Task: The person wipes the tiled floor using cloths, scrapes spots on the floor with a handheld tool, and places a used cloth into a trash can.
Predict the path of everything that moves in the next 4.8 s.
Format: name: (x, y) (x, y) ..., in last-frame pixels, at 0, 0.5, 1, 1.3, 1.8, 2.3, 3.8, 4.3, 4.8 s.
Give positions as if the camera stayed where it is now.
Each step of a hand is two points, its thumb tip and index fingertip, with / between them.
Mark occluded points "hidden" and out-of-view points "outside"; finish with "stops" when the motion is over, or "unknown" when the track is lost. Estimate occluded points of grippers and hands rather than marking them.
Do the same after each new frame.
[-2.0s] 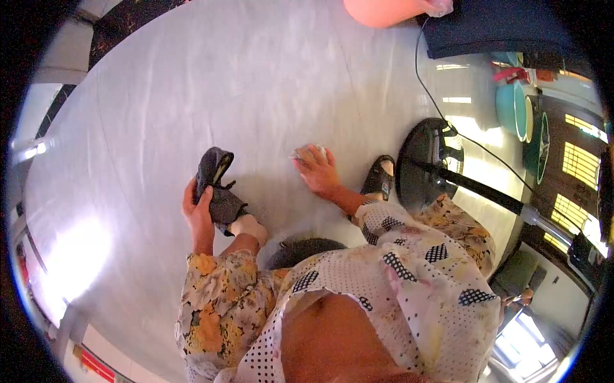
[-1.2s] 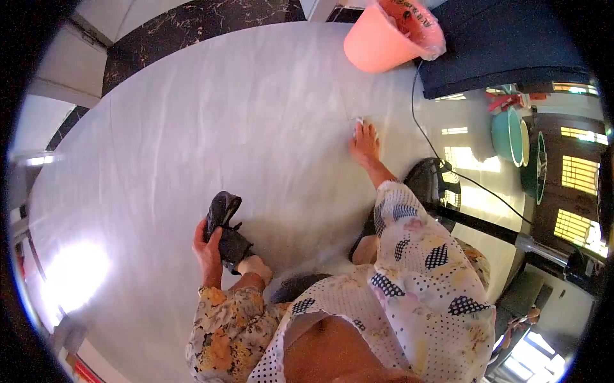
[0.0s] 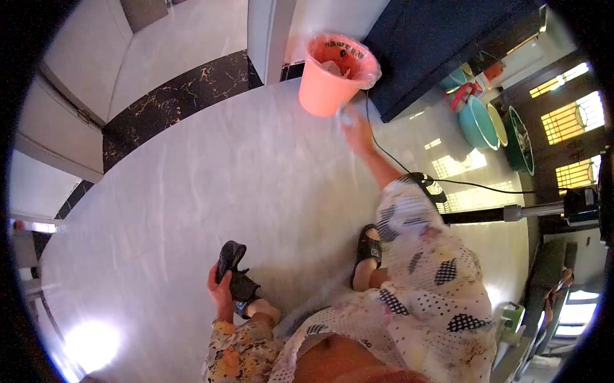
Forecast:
black sandal: (231, 262) (229, 262) (257, 272) (255, 260) (317, 269) (345, 275) stops
white cleaning cloth: (344, 118) (378, 31) (409, 147) (401, 207) (392, 217) (353, 228) (312, 245) (309, 230) (304, 172)
left hand: (229, 271)/(221, 262) (226, 272)/(221, 264) (238, 275)/(230, 266) (229, 258)/(221, 244) (295, 278)/(296, 264) (327, 284)/(329, 269) (310, 253)/(308, 241) (302, 233)/(306, 226) (308, 177)/(303, 169)
right hand: (342, 126)/(346, 112) (388, 28)/(393, 30) (422, 143)/(422, 135) (416, 200)/(411, 203) (406, 213)/(400, 213) (365, 219)/(360, 218) unknown

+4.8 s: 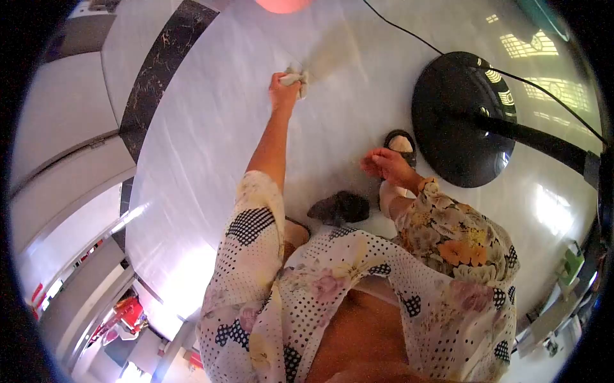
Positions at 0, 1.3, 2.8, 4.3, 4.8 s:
white cleaning cloth: (295, 79) outside (241, 122) (370, 107) (349, 116)
left hand: (301, 84)/(292, 76) outside (226, 122)/(211, 121) (358, 122)/(364, 112) (341, 120)/(342, 111)

